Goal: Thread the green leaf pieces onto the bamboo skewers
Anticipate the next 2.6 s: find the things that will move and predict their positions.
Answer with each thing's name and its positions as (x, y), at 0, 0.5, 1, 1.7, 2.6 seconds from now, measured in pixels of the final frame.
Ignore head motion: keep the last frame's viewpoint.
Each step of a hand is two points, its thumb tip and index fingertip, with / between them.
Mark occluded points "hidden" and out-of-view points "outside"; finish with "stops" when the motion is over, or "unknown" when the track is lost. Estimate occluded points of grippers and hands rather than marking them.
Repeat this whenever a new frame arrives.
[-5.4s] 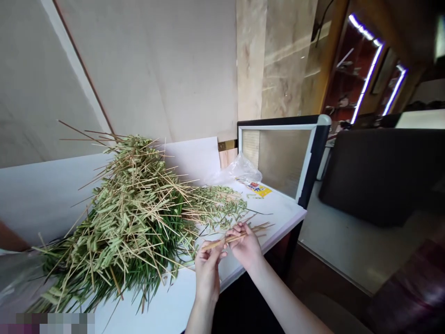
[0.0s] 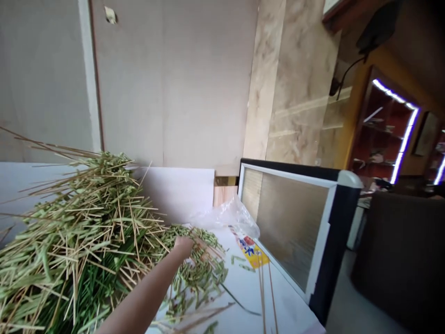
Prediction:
left hand: (200, 248)/(198, 243) (184, 259)/(190, 255) outside/(162, 333) outside outside

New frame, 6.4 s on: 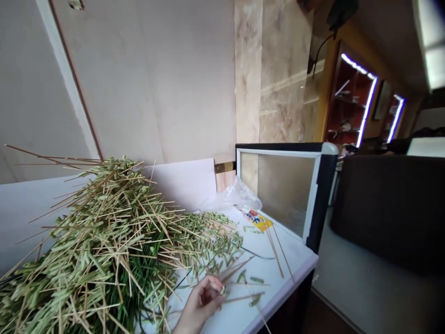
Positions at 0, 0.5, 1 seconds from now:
short green leaf piece: hidden (248, 326) (255, 320)
short green leaf piece: (222, 289) (225, 292) (227, 298)
left hand: (226, 296)/(222, 291) (227, 297)/(223, 294) (227, 295)/(224, 303)

